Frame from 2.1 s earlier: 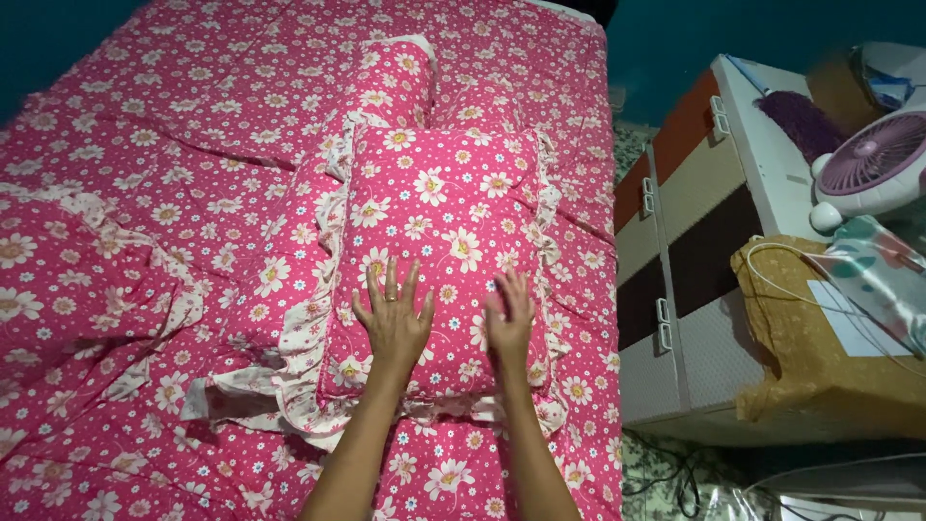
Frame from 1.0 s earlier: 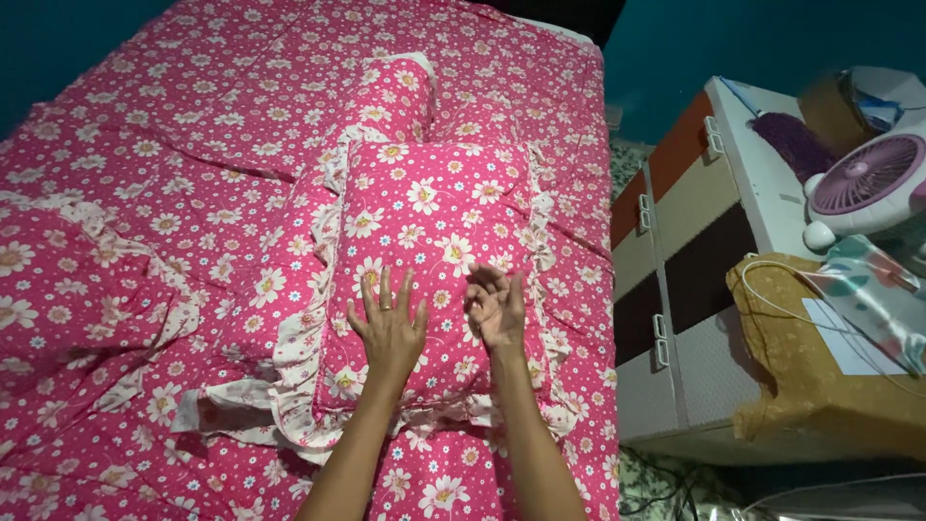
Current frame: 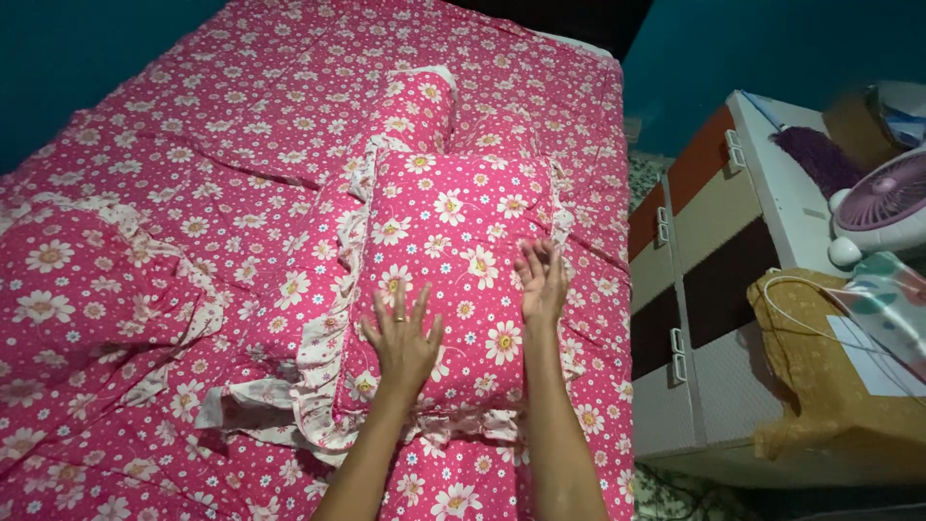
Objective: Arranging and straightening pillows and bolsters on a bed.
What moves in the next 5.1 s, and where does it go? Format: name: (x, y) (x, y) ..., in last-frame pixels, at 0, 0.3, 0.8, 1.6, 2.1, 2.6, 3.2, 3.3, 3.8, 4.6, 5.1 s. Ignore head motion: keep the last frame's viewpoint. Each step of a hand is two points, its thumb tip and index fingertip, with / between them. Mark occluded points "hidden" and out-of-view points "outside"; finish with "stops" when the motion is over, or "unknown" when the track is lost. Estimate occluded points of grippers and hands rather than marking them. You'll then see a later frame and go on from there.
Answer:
pink floral ruffled pillow: (456, 278) (456, 278) (459, 284) (536, 274) (523, 267) (521, 263) (477, 249) (467, 241) (446, 223) (428, 220) (414, 220)
left hand: (439, 316)/(422, 282) (398, 322)/(373, 291) (386, 330)/(362, 303) (448, 320)/(425, 283) (491, 308)/(480, 266) (575, 346)/(571, 283) (529, 312)/(507, 266) (489, 308)/(484, 263) (412, 285)/(424, 237) (377, 273)/(382, 221) (352, 272)/(353, 219)
right hand: (555, 246)/(539, 241) (555, 279)/(548, 271) (543, 304)/(559, 294) (641, 290)/(651, 263) (611, 272)/(618, 230) (639, 268)/(596, 229) (576, 249)/(536, 213) (562, 248)/(527, 214) (501, 262)/(495, 249) (466, 291)/(447, 285) (461, 293)/(440, 293)

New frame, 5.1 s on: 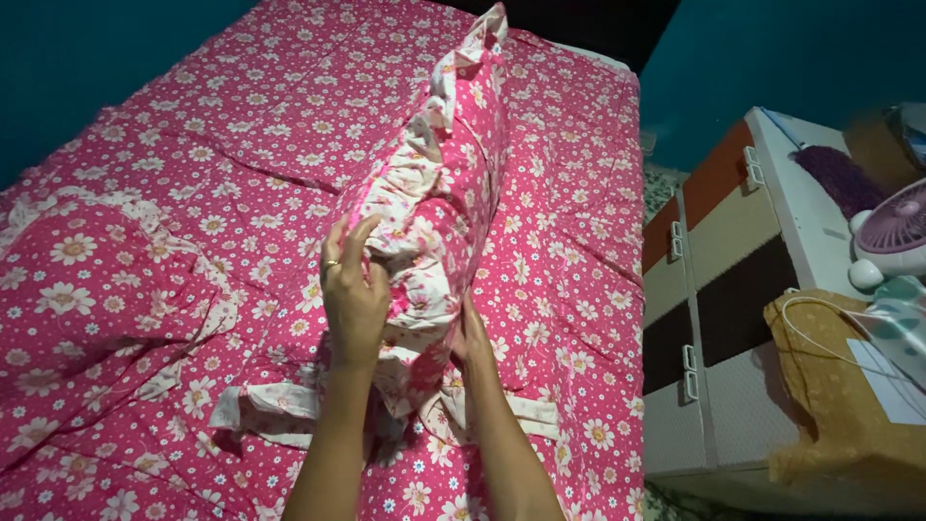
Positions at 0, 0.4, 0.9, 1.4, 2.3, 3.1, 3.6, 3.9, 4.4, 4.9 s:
pink floral ruffled pillow: (427, 220) (411, 217) (393, 220) (380, 226) (457, 260) (448, 262) stops
left hand: (367, 266)/(370, 213) (345, 258)/(352, 222) (338, 264)/(306, 229) (281, 274)/(264, 238) (414, 346)/(385, 333) (460, 287)/(444, 255) (457, 298)/(444, 270) (455, 290)/(440, 258) (454, 244)/(437, 215) (444, 233)/(420, 210)
right hand: (470, 295)/(449, 294) (464, 288)/(439, 289) (458, 288)/(436, 289) (448, 294)/(447, 289) (574, 260)/(576, 257) (511, 277)/(531, 249) (501, 249)/(519, 228) (482, 235)/(491, 212) (480, 232)/(488, 212) (488, 225)/(504, 210)

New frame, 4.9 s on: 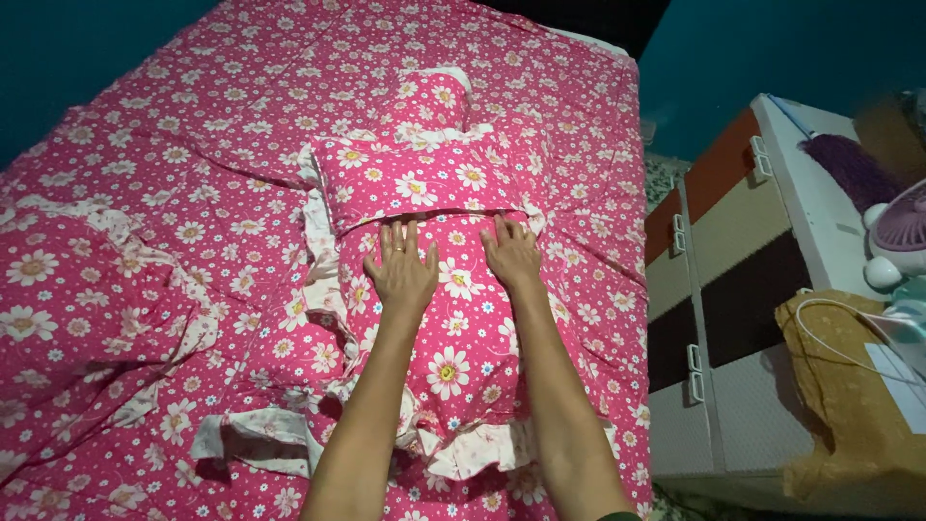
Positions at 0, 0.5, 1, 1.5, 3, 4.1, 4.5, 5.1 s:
left hand: (433, 244)/(407, 219) (430, 250)/(401, 221) (421, 238)/(390, 215) (423, 241)/(394, 210) (439, 238)/(431, 209) (455, 212)/(440, 185) (445, 196)/(431, 172) (389, 212)/(365, 185)
right hand: (482, 233)/(499, 215) (498, 231)/(518, 205) (489, 228)/(494, 191) (490, 232)/(480, 198) (458, 208)/(463, 182) (484, 207)/(503, 196) stops

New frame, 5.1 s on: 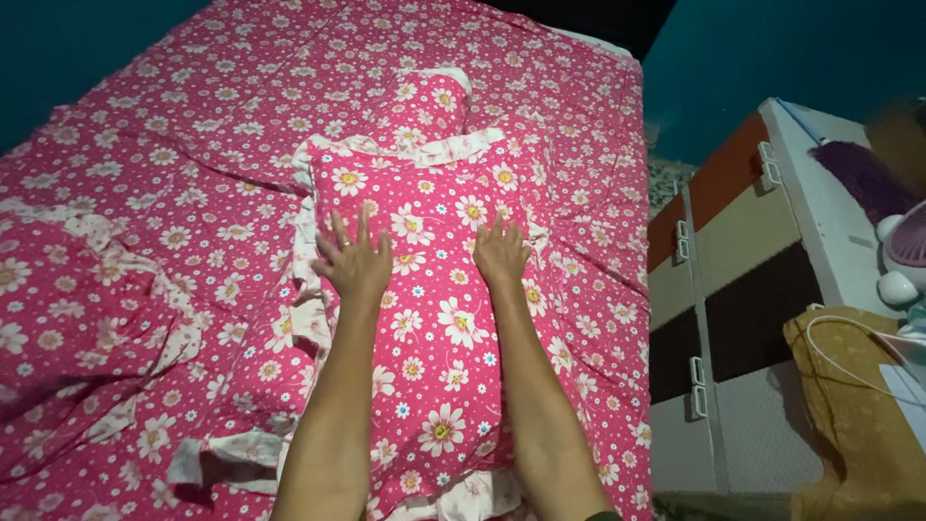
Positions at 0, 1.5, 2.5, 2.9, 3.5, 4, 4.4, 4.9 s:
pink floral ruffled pillow: (433, 301) (435, 350) (450, 338) (453, 323) (442, 330) (453, 355) (454, 364) (454, 364)
left hand: (385, 231)/(361, 202) (429, 403)/(384, 398) (461, 258)/(452, 228) (461, 257)/(450, 228) (462, 271)/(433, 258) (454, 280)/(436, 251) (449, 268)/(443, 242) (450, 266)/(446, 242)
right hand: (480, 226)/(503, 213) (495, 248)/(495, 240) (506, 258)/(512, 254) (506, 253)/(509, 248) (499, 251)/(499, 245) (495, 261)/(496, 250) (479, 312)/(491, 282) (515, 305)/(531, 280)

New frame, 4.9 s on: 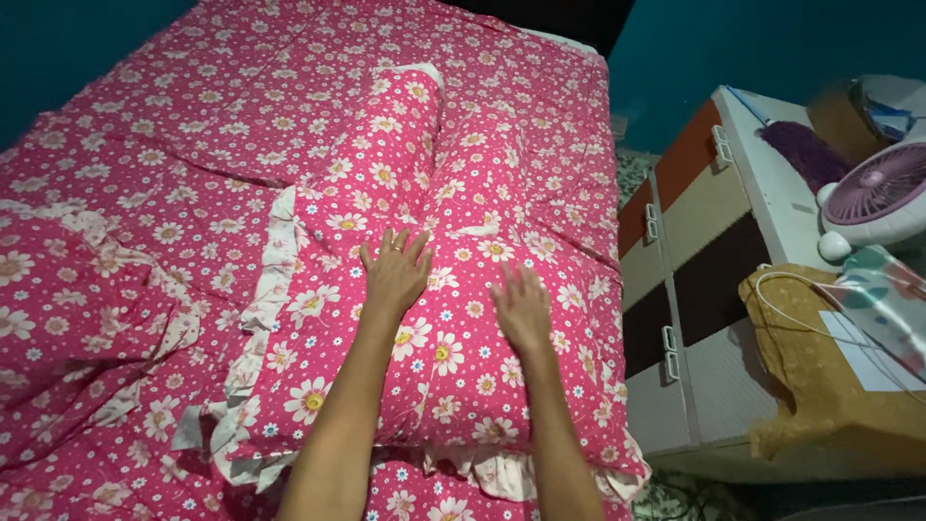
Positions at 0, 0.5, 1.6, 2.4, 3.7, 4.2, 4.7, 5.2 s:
left hand: (428, 252)/(423, 231) (426, 252)/(422, 232) (384, 249)/(368, 230) (433, 321)/(419, 287) (433, 326)/(422, 293) (429, 329)/(422, 294) (416, 317)/(406, 286) (418, 318)/(405, 286)
right hand: (490, 286)/(504, 263) (533, 255)/(548, 243) (555, 278)/(562, 271) (468, 337)/(473, 311) (483, 339)/(479, 317) (482, 345)/(479, 320) (477, 347)/(489, 312) (532, 342)/(555, 316)

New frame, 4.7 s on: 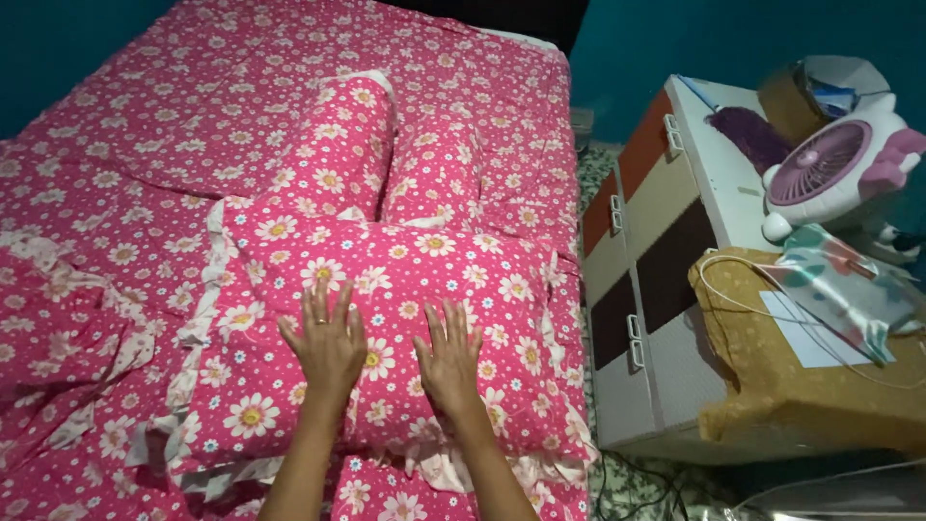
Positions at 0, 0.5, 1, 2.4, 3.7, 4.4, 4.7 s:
pink floral ruffled pillow: (379, 336) (379, 336) (379, 336) (381, 340) (385, 336) (379, 352) (377, 367)
left hand: (353, 312)/(343, 282) (355, 313)/(342, 283) (337, 283)/(326, 258) (258, 310)/(259, 289) (380, 292)/(376, 263) (373, 239)/(367, 230) (341, 269)/(346, 240)
right hand: (416, 339)/(430, 304) (475, 332)/(499, 305) (499, 312)/(528, 298) (535, 345)/(549, 330) (420, 224)/(429, 229) (431, 281)/(440, 274) (450, 298)/(450, 294)

